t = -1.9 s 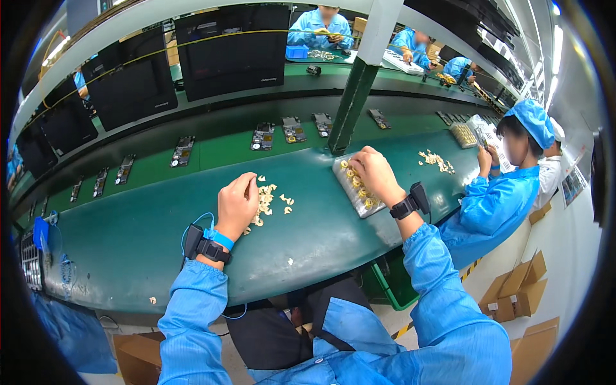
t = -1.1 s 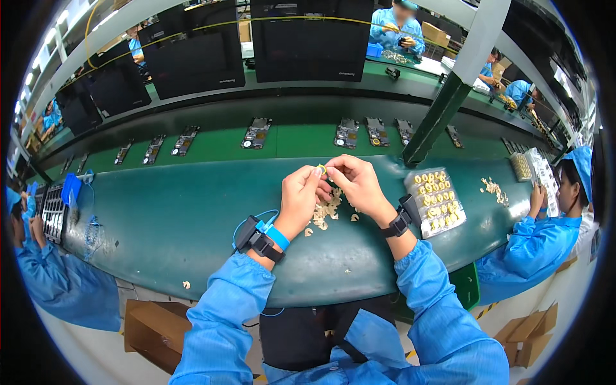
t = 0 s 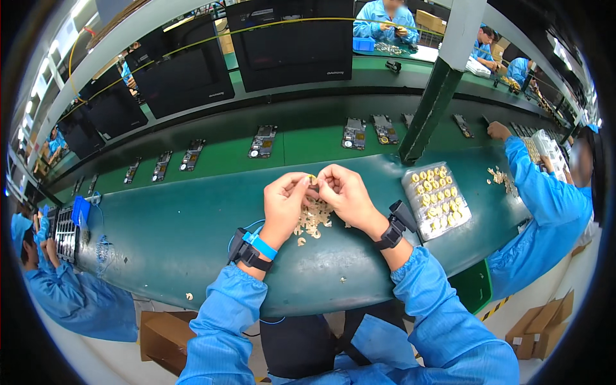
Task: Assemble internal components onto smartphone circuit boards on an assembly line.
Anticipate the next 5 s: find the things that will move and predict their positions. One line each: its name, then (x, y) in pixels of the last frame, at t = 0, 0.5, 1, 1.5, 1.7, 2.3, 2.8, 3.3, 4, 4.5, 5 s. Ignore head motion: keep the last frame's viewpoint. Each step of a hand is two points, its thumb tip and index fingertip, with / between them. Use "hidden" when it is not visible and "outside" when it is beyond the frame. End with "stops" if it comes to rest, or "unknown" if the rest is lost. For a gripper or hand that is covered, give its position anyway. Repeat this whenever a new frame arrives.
black smartphone circuit board: (263, 141) (263, 141) (263, 141) (263, 141) (263, 141) (263, 141) (309, 131) (301, 134) (335, 159) stops
small yellow ring: (313, 179) (312, 178) (310, 183) (313, 179) (311, 175) (321, 156) (323, 151) (342, 153) (318, 180) stops
left hand: (309, 181)/(314, 179) (306, 179)/(310, 176) (304, 182)/(308, 185) (308, 183)/(314, 184) (306, 179)/(313, 179) (278, 146)/(262, 144) (297, 144)/(283, 142) (284, 136)/(286, 139) (310, 178)/(319, 169) stops
right hand: (318, 183)/(321, 184) (320, 184)/(323, 180) (322, 186)/(321, 179) (317, 185)/(318, 183) (319, 179)/(318, 177) (325, 173)/(328, 157) (331, 171)/(332, 152) (344, 160)/(348, 154) (326, 179)/(328, 177) stops

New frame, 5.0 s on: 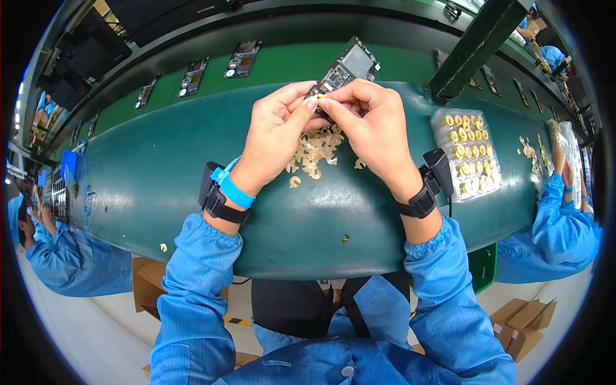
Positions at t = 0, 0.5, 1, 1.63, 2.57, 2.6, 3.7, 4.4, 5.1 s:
black smartphone circuit board: (343, 74) (343, 77) (343, 74) (326, 65) (359, 52) (352, 52) (432, 50) stops
small yellow ring: (320, 99) (319, 99) (313, 99) (290, 87) (323, 59) (310, 59) (366, 44) stops
small yellow ring: hidden hidden hidden hidden hidden hidden (459, 121) (401, 110) (320, 104)
left hand: (316, 100)/(325, 83) (314, 97)/(324, 84) (310, 94)/(321, 83) (303, 89)/(309, 78) (301, 92)/(304, 85) (300, 93)/(302, 86) (292, 96)/(299, 92) (321, 100)/(324, 96) (317, 100)/(321, 101)
right hand: (328, 103)/(331, 101) (324, 104)/(330, 105) (324, 106)/(325, 96) (333, 95)/(339, 86) (384, 55)/(396, 55) (384, 54)/(394, 54) (471, 133)/(468, 124) (326, 100)/(323, 103) (326, 105)/(324, 104)

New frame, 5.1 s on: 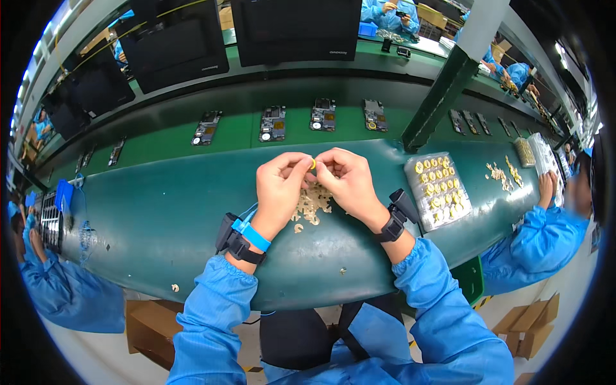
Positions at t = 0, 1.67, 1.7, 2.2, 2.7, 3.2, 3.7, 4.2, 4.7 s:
black smartphone circuit board: (273, 123) (273, 123) (273, 123) (273, 123) (273, 123) (317, 118) (300, 124) (319, 132) (327, 137)
small yellow ring: (313, 165) (309, 157) (312, 157) (308, 161) (325, 148) (328, 101) (325, 111) (311, 155) (309, 157)
left hand: (311, 162)/(313, 162) (304, 158)/(306, 160) (305, 158)/(306, 161) (306, 164)/(310, 164) (312, 168)/(302, 155) (302, 161)/(303, 159) (297, 147)/(307, 145) (298, 150)/(313, 145) (303, 152)/(315, 148)
right hand: (318, 165)/(316, 165) (317, 163)/(320, 163) (318, 162)/(321, 161) (316, 165)/(318, 159) (329, 152)/(330, 151) (318, 124)/(332, 102) (308, 132)/(329, 112) (318, 156)/(319, 151) (318, 158)/(321, 155)

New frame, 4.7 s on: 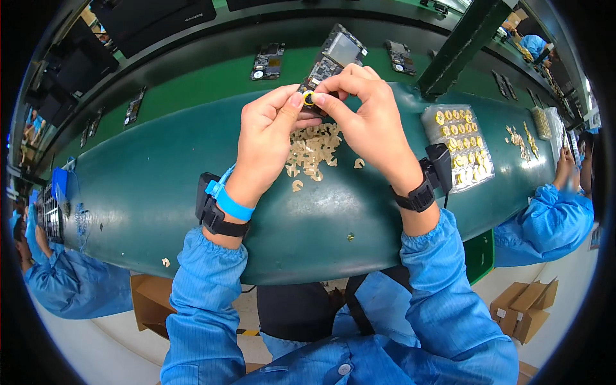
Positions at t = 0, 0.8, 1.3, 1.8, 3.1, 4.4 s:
black smartphone circuit board: (331, 69) (333, 75) (331, 75) (334, 71) (300, 49) (354, 46)
small yellow ring: (309, 98) (311, 101) (310, 99) (309, 99) (282, 75) (350, 60)
left hand: (300, 92)/(317, 87) (311, 99)/(322, 91) (308, 98)/(320, 91) (300, 94)/(313, 89) (296, 102)/(292, 82) (278, 100)/(283, 95)
right hand: (321, 99)/(325, 95) (322, 102)/(329, 100) (320, 101)/(330, 100) (321, 101)/(316, 91) (336, 64)/(340, 75) (453, 141)/(453, 139)

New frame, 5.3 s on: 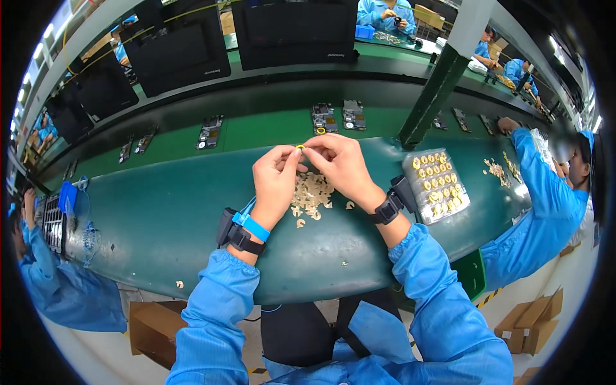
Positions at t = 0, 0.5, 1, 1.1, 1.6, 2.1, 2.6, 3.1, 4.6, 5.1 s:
black smartphone circuit board: (210, 132) (210, 132) (210, 132) (210, 132) (210, 132) (210, 132) (210, 132) (252, 122) (326, 137) (328, 137)
small yellow ring: (299, 147) (308, 153) (303, 147) (294, 145) (317, 149) (312, 153) (315, 150) (332, 124) (310, 157) (311, 157)
left hand: (298, 151)/(302, 151) (299, 154)/(305, 148) (293, 149)/(301, 150) (283, 146)/(291, 146) (301, 153)/(304, 160) (301, 157)/(304, 160) (299, 155)/(303, 154) (245, 135)/(232, 136) (294, 155)/(304, 148) unknown
right hand: (310, 150)/(310, 146) (310, 160)/(312, 157) (315, 154)/(319, 152) (319, 151)/(324, 149) (318, 157)/(317, 149) (309, 159)/(311, 157) (310, 155)/(311, 157) (314, 152)/(321, 131) (309, 158)/(309, 159) (310, 156)/(311, 159)

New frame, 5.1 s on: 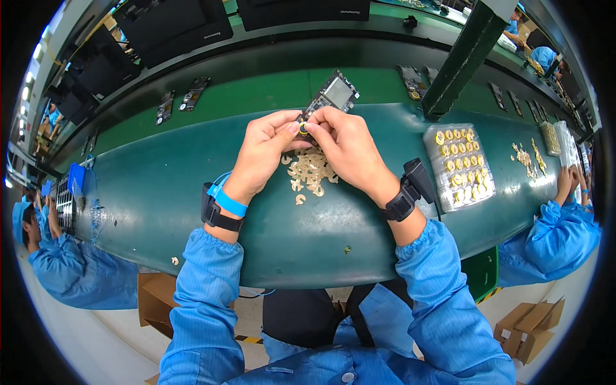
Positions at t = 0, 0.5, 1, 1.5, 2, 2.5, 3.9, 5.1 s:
black smartphone circuit board: (327, 104) (325, 102) (308, 99) (320, 68) (332, 67) stops
small yellow ring: (303, 128) (301, 127) (289, 123) (310, 79) (323, 82) stops
right hand: (313, 125)/(315, 127) (312, 126)/(316, 127) (317, 120)/(328, 123) (336, 69)/(344, 80) (370, 145)/(381, 147) (463, 145)/(463, 144) (307, 123)/(302, 117) (313, 127)/(316, 127)

